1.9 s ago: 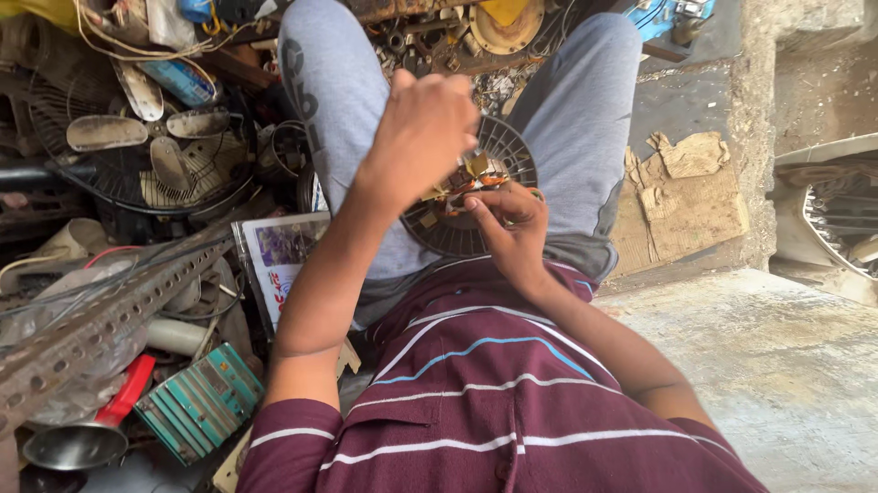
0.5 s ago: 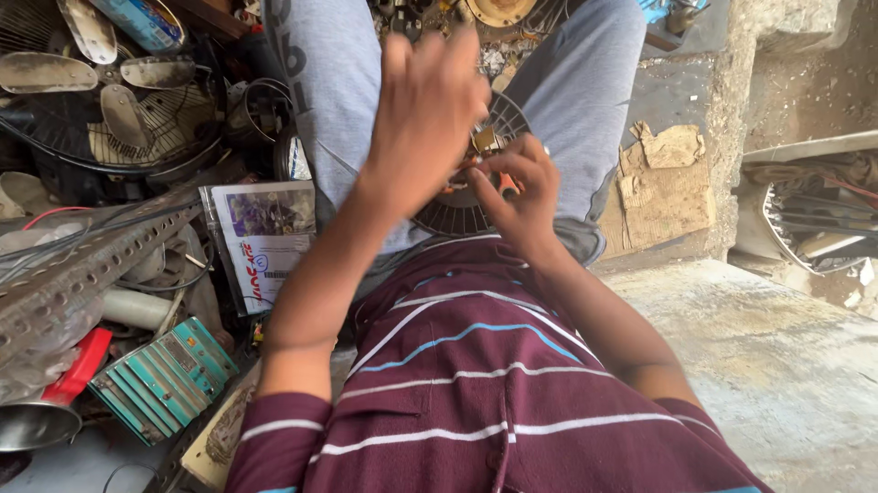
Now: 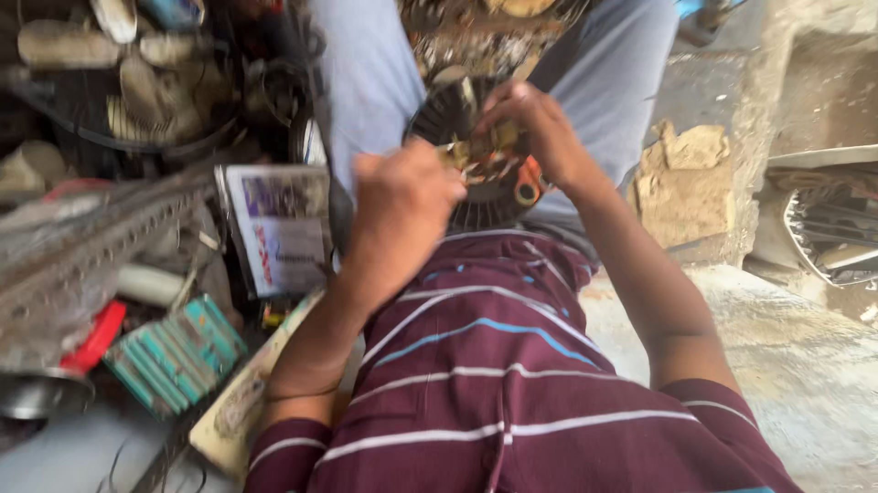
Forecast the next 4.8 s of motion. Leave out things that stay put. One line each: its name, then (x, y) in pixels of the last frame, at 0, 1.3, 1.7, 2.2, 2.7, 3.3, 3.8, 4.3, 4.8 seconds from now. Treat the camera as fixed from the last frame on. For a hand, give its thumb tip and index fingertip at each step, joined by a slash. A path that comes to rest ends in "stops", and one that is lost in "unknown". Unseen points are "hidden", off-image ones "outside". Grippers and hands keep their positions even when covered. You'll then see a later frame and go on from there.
thin copper winding wire: hidden (419, 156) (478, 116) (460, 175) (481, 114) (429, 150) (469, 107) (431, 157) (466, 108)
left hand: (460, 186)/(452, 192) (472, 227)/(464, 234) (496, 52)/(478, 57) (479, 227)/(474, 224) (495, 54)/(471, 57) (483, 238)/(475, 233) (461, 55)/(445, 57) (482, 231)/(477, 234) (462, 66)/(446, 69)
right hand: (513, 93)/(482, 125) (489, 210)/(483, 196) (513, 145)/(519, 142) (513, 118)/(501, 119) (510, 148)/(520, 144) (493, 209)/(482, 196) (520, 119)/(498, 126) (493, 205)/(483, 189) (508, 107)/(482, 134)

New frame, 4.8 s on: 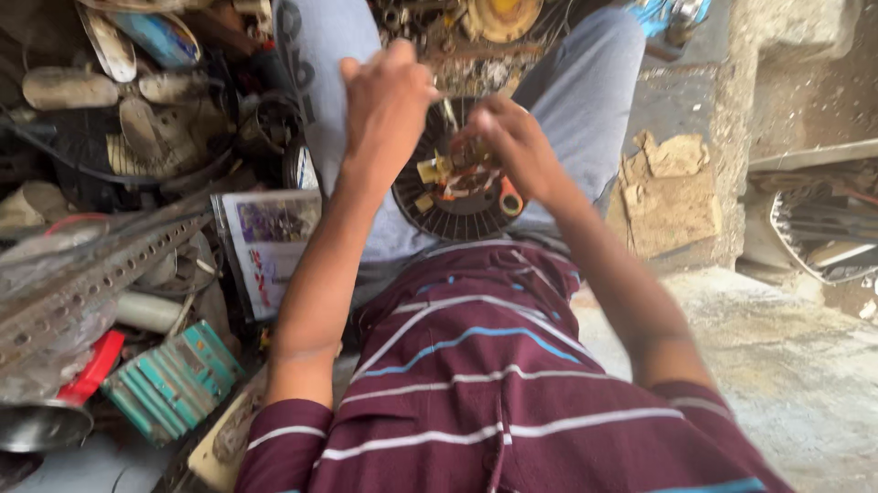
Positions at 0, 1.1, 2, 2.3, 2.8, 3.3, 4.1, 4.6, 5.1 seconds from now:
thin copper winding wire: (444, 126) hidden (442, 130) (446, 190) (460, 132) (437, 197) (477, 156) (428, 156) (430, 150)
left hand: (439, 87)/(424, 91) (419, 125)/(409, 138) (426, 87)/(414, 90) (465, 234)/(463, 224) (461, 83)/(445, 79) (471, 239)/(465, 249) (469, 119)/(456, 115) (407, 140)/(397, 150) (472, 164)/(467, 171)
right hand: (481, 122)/(461, 148) (495, 100)/(464, 143) (491, 118)/(469, 142) (495, 160)/(495, 140) (501, 152)/(509, 143) (483, 208)/(465, 182) (476, 188)/(475, 188) (486, 94)/(464, 136) (476, 198)/(481, 185)

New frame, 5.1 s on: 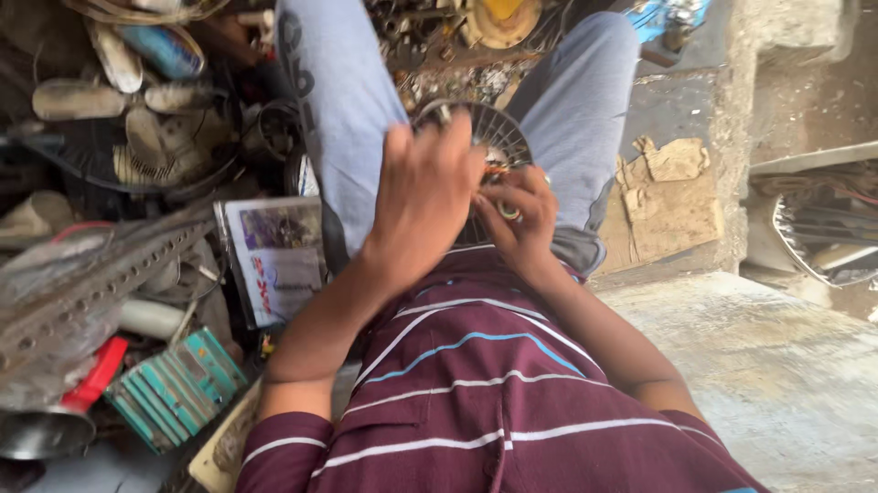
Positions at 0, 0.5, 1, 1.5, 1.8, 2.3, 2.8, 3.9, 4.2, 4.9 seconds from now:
thin copper winding wire: (427, 152) (429, 147) (405, 148) (432, 135) (417, 142) (443, 196) hidden hidden hidden hidden
left hand: (468, 165)/(464, 172) (402, 105)/(394, 115) (452, 209)/(451, 217) (409, 86)/(401, 94) (408, 90)/(396, 95) (454, 243)/(447, 242) (475, 189)/(464, 199) (467, 216)/(466, 218) (473, 197)/(465, 205) (452, 213)/(454, 216)
right hand: (474, 199)/(478, 186) (491, 106)/(467, 140) (469, 213)/(467, 199) (479, 118)/(457, 142) (496, 131)/(466, 137) (474, 182)/(470, 165) (473, 195)/(478, 182) (468, 215)/(469, 193) (470, 208)/(472, 195) (485, 107)/(463, 139)

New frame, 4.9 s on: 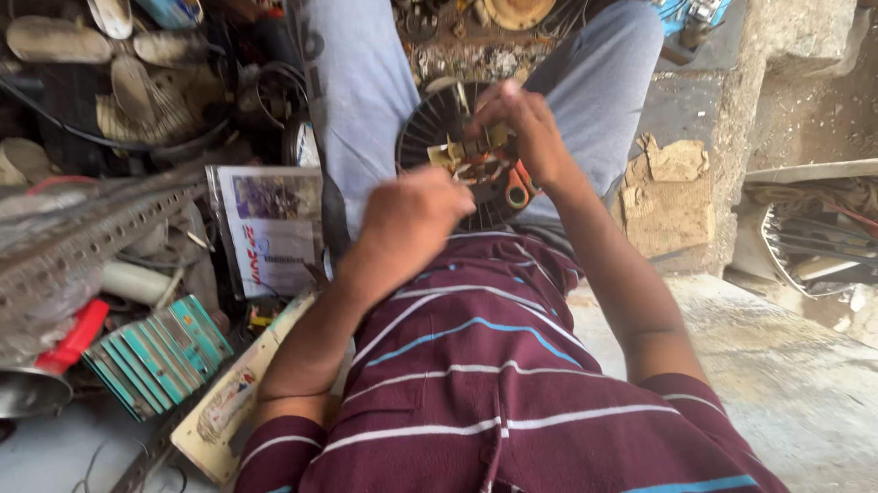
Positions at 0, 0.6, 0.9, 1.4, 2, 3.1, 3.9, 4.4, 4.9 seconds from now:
thin copper winding wire: hidden (457, 192) (462, 197) (441, 186) (459, 117) (468, 126) hidden hidden hidden
left hand: (464, 203)/(465, 205) (477, 234)/(470, 237) (479, 250)/(465, 253) (483, 261)/(463, 262) (450, 89)/(439, 85) (471, 88)/(452, 85) (490, 94)/(477, 104) (425, 145)/(410, 149) (484, 164)/(477, 169)
right hand: (507, 94)/(479, 126) (475, 162)/(484, 149) (485, 199)/(475, 187) (479, 217)/(467, 195) (532, 122)/(512, 130) (520, 117)/(500, 117) (483, 176)/(488, 165) (506, 88)/(475, 128) (480, 194)/(491, 185)

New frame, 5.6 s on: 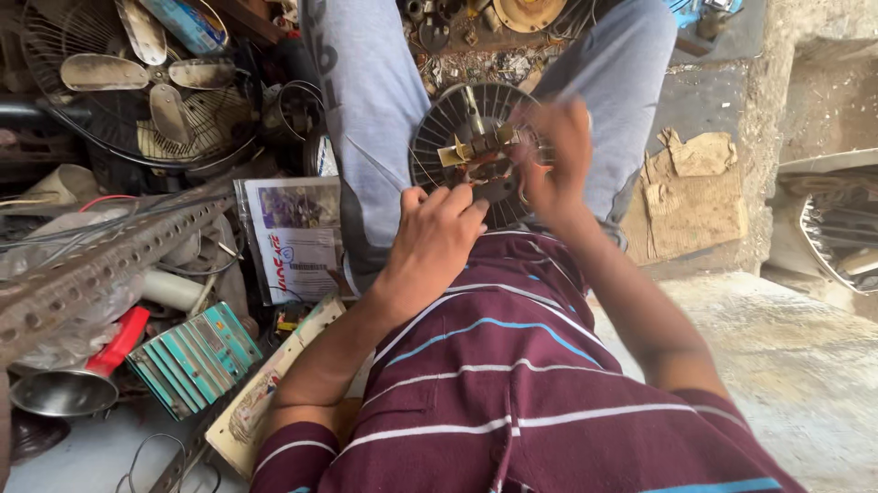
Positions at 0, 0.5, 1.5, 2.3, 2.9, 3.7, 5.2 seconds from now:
thin copper winding wire: (465, 178) (485, 128) hidden hidden (445, 139) hidden (465, 182)
left hand: (483, 225)/(482, 209) (483, 93)/(473, 87) (490, 110)/(483, 120) (440, 193)/(436, 192) (500, 242)/(488, 252) (444, 111)/(429, 119) (487, 231)/(479, 232)
right hand: (509, 149)/(502, 129) (505, 156)/(510, 161) (495, 174)/(503, 165) (523, 115)/(495, 136) (490, 215)/(484, 197) (517, 91)/(487, 117) (505, 183)/(504, 164)

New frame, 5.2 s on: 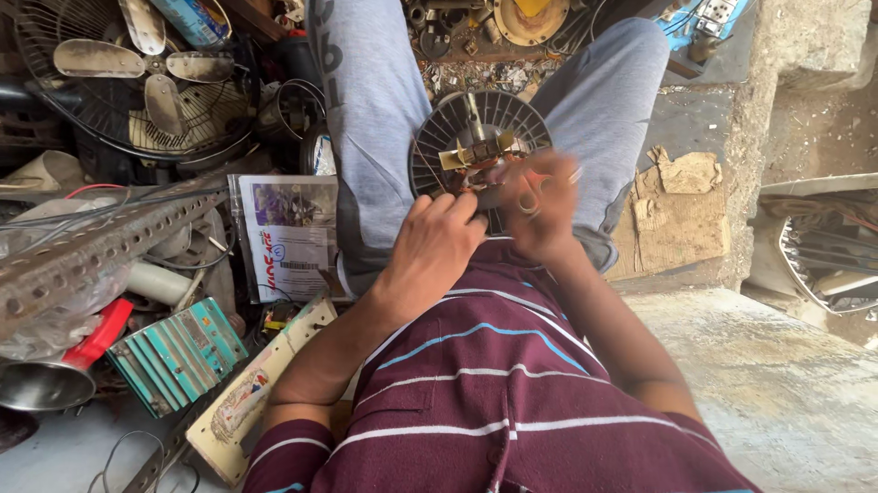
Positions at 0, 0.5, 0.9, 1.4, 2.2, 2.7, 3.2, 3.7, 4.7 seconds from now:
thin copper winding wire: (464, 185) (483, 127) hidden hidden (465, 193) (458, 182) (439, 173) (494, 141) hidden
left hand: (484, 234)/(476, 235) (497, 54)/(480, 58) (471, 193)/(461, 195) (493, 174)/(490, 173) (483, 235)/(482, 232) (486, 240)/(479, 247) (481, 243)/(475, 252) (502, 99)/(490, 98) (498, 112)/(490, 120)
right hand: (504, 188)/(503, 169) (509, 165)/(515, 156) (514, 99)/(495, 119) (492, 192)/(500, 182) (502, 187)/(496, 181) (489, 215)/(483, 193) (493, 218)/(479, 202) (502, 176)/(511, 170) (494, 180)/(504, 174)

